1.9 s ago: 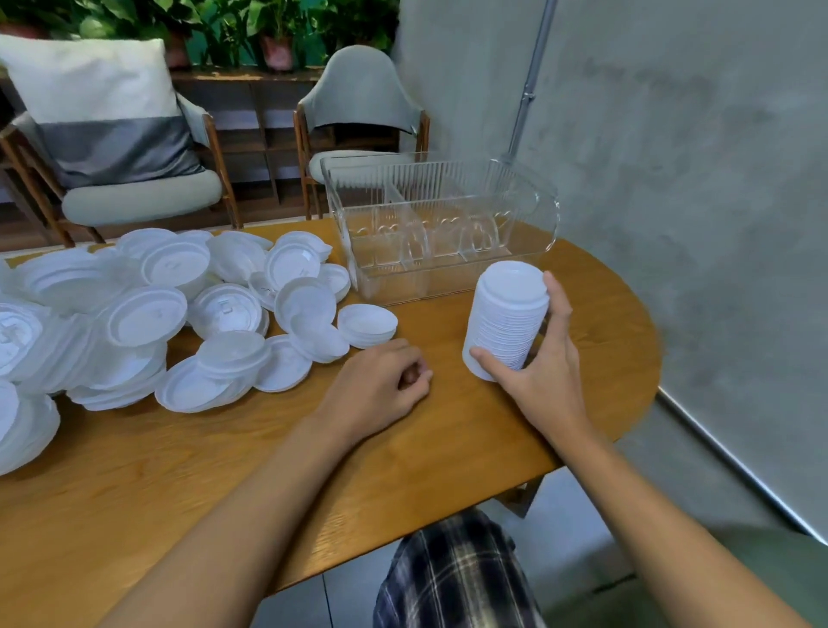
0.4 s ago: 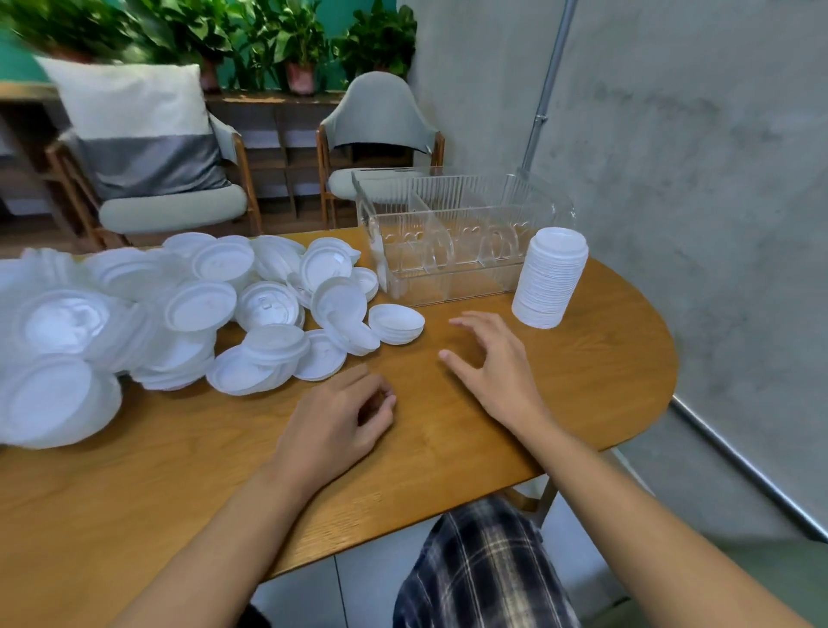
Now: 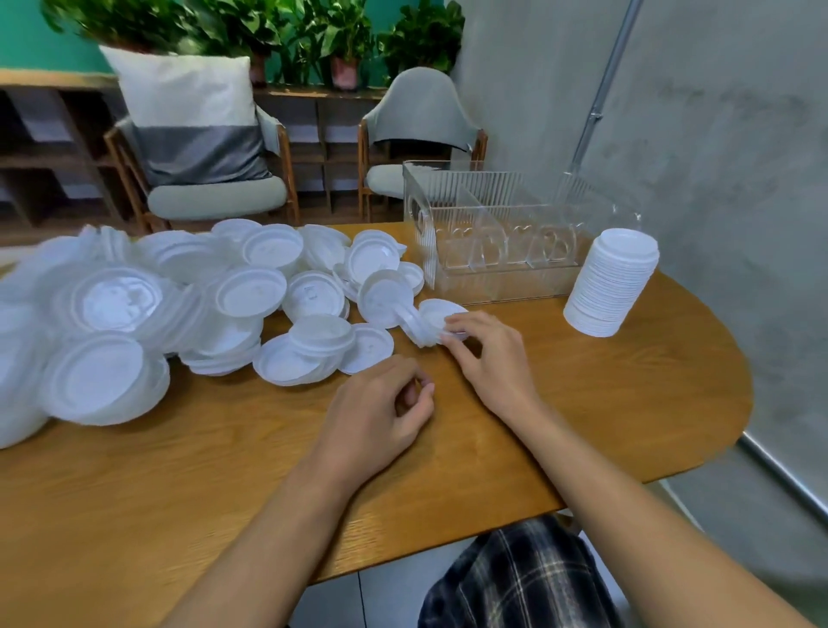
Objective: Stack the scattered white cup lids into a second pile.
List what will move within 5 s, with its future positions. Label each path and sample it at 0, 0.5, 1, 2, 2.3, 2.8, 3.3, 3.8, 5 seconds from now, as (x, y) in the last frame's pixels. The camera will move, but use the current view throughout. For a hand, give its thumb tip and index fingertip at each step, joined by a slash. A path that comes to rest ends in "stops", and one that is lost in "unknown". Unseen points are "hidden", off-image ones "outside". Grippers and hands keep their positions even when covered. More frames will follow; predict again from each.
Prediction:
white cup lid: (441, 315) (452, 317) (460, 390) (486, 377) (486, 377) hidden hidden hidden hidden
white cup lid: hidden (466, 344) (466, 344) (472, 323) (458, 326) (472, 371) (472, 376) (472, 381) (468, 373)
white cup lid: (415, 326) (415, 326) (415, 326) (415, 326) (415, 326) (415, 326) (415, 326) (415, 326) (445, 331)
left hand: (430, 390)/(428, 393) (418, 372)/(407, 318) (459, 422)/(444, 359) (436, 342)/(440, 336) (431, 325)/(440, 309) (460, 357)/(458, 346) (473, 403)/(465, 344) (469, 404)/(465, 349) (421, 323)/(431, 299)
right hand: (445, 339)/(446, 331) (466, 323)/(458, 313) (469, 387)/(468, 340) (483, 404)/(492, 347) (472, 396)/(485, 348) (466, 415)/(487, 328) (470, 418)/(485, 335) (469, 416)/(481, 351) (454, 395)/(478, 318)

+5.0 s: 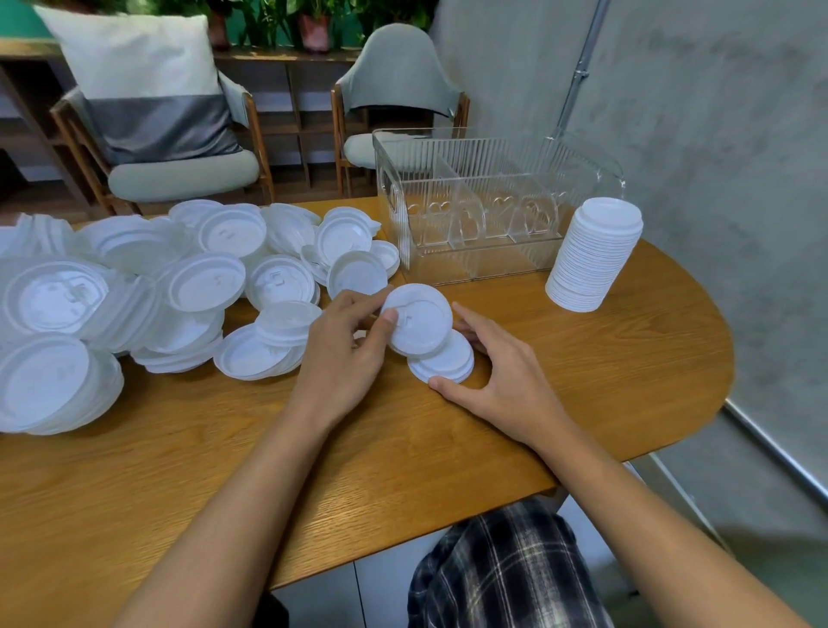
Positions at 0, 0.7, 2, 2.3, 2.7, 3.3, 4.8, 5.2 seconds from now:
white cup lid: (417, 319) (432, 353) (415, 353) (415, 353) (415, 353) hidden hidden hidden
white cup lid: (334, 334) (334, 334) (334, 334) (335, 331) (357, 327) (400, 347) (384, 354) (384, 354)
left hand: (393, 309)/(403, 283) (451, 371)/(423, 334) (372, 365)/(377, 335) (341, 373)/(364, 348) (348, 339)/(361, 308) (377, 359)/(379, 331) (301, 338)/(291, 315) (315, 337)/(284, 298)
right hand: (431, 382)/(455, 300) (428, 395)/(447, 310) (422, 389)/(439, 316) (399, 381)/(410, 317) (405, 379)/(415, 317) (397, 385)/(410, 310) (386, 388)/(396, 316) (367, 385)/(377, 316)

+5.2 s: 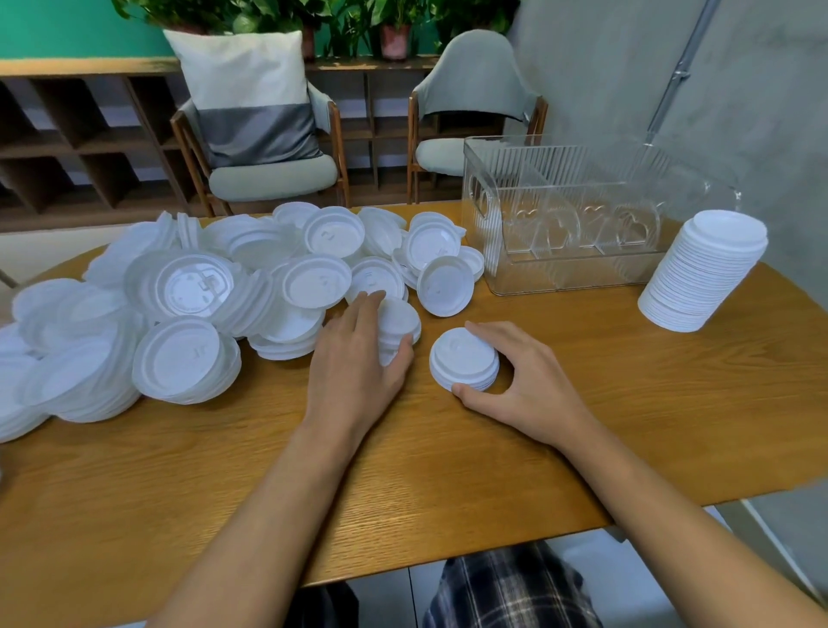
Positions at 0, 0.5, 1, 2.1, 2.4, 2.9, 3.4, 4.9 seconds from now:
few nested white cup lids: (395, 322) (441, 354) (445, 364) (455, 370) (461, 361) (461, 361) (461, 361) hidden
white cup lid: (371, 348) (371, 348) (371, 348) (371, 348) (371, 348) (393, 337) (411, 318) (453, 367)
left hand: (407, 338)/(380, 298) (442, 380)/(433, 321) (452, 389)/(447, 321) (458, 397)/(456, 339) (425, 372)/(414, 341) (402, 373)/(407, 347) (401, 328)/(394, 304) (476, 389)/(444, 341)
right hand: (454, 388)/(466, 321) (451, 395)/(462, 317) (451, 402)/(456, 315) (450, 409)/(457, 326) (446, 403)/(461, 326) (450, 389)/(469, 319) (448, 390)/(467, 315) (445, 417)/(458, 325)

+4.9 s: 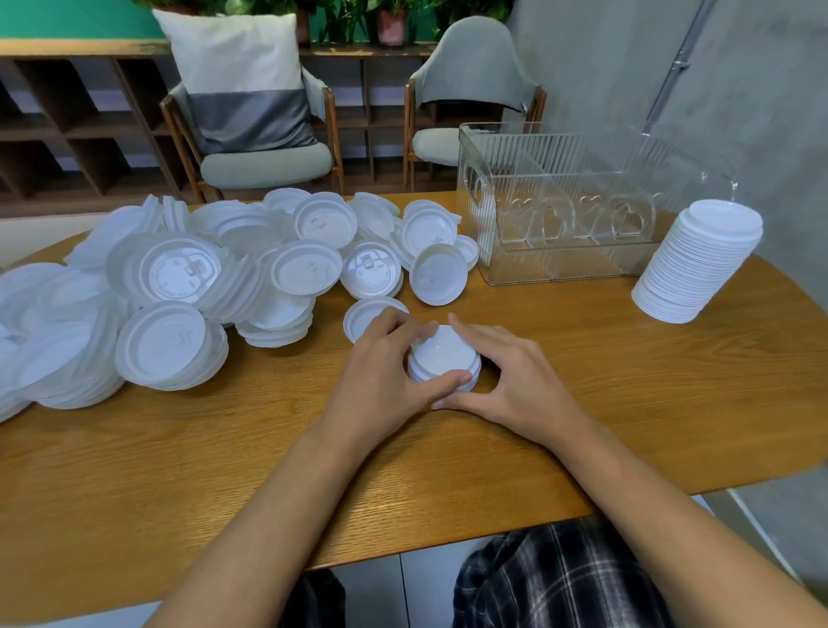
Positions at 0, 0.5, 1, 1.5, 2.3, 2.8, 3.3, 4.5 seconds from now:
white cup lid: (373, 319) (378, 323) (403, 302) (444, 341) (448, 344) (450, 346) (449, 348) (492, 332)
white cup lid: (439, 273) (439, 273) (439, 273) (439, 273) (439, 273) (439, 273) (439, 273) (419, 287)
left hand: (467, 377)/(435, 329) (394, 352)/(388, 342) (377, 301)/(375, 294) (425, 342)/(421, 324) (450, 357)/(437, 309) (472, 366)/(438, 319) (470, 362)/(435, 330) (438, 317)/(423, 302)
right hand: (435, 405)/(450, 314) (437, 386)/(457, 307) (438, 380)/(459, 305) (437, 381)/(450, 303) (434, 385)/(452, 302) (438, 389)/(456, 300) (437, 386)/(456, 308) (470, 359)/(490, 294)

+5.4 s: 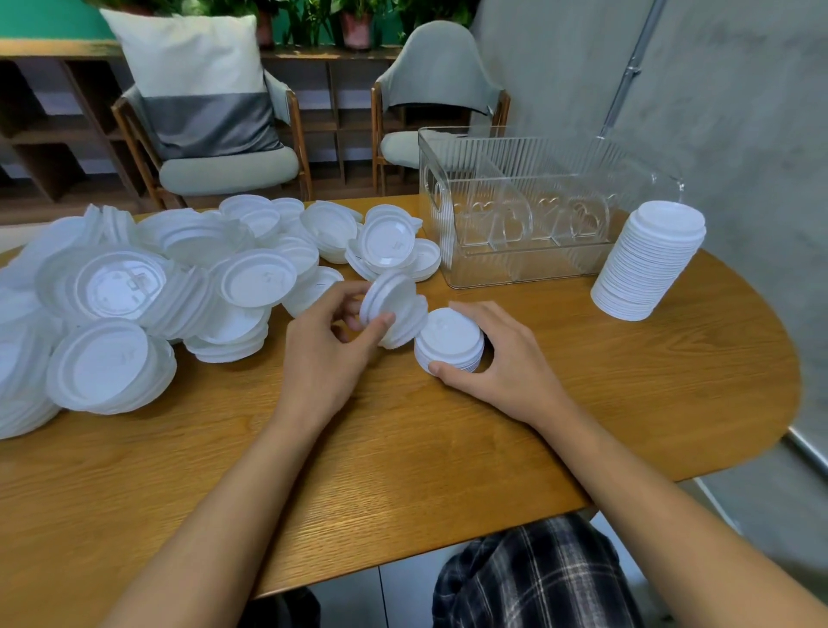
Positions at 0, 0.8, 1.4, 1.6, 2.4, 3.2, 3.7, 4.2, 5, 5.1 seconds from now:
white cup lid: (388, 300) (422, 309) (437, 337) (438, 342) (437, 344) (442, 337) hidden hidden hidden hidden
white cup lid: (406, 322) (369, 315) (369, 315) (369, 315) (369, 315) (377, 311) (416, 327) (432, 336) stops
left hand: (389, 318)/(380, 294) (399, 312)/(390, 290) (448, 364)/(423, 294) (444, 372)/(429, 298) (450, 370)/(430, 310) (378, 305)/(379, 299) (393, 301)/(399, 292) (454, 356)/(422, 302) (347, 325)/(344, 296) (334, 330)/(343, 300)
right hand: (432, 368)/(448, 308) (431, 373)/(454, 279) (429, 380)/(443, 296) (427, 383)/(446, 293) (428, 393)/(446, 300) (430, 374)/(447, 300) (427, 377)/(443, 288) (426, 381)/(441, 295) stops

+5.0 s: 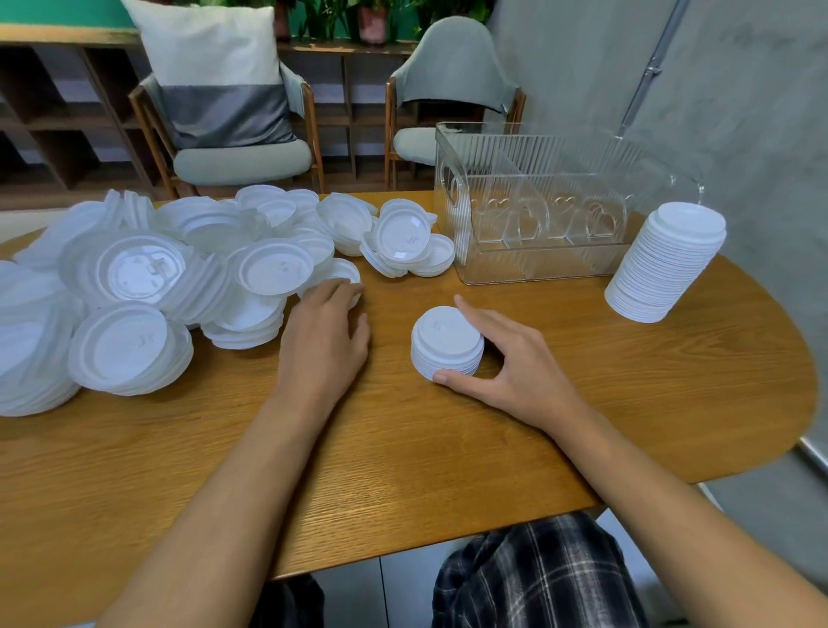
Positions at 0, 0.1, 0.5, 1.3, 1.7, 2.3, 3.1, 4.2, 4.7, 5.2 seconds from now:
white cup lid: (333, 276) (333, 276) (365, 293) (445, 325) (444, 329) (450, 331) (455, 329) hidden hidden hidden
white cup lid: hidden hidden hidden (365, 296) (365, 296) (365, 296) (373, 300) (453, 325) stops
left hand: (360, 317)/(358, 288) (347, 321)/(357, 292) (371, 322)/(371, 301) (442, 326)/(433, 308) (444, 348)/(436, 287) (471, 356)/(440, 304) (376, 332)/(386, 310) (449, 331)/(430, 307) (472, 349)/(443, 301) (456, 338)/(437, 309)

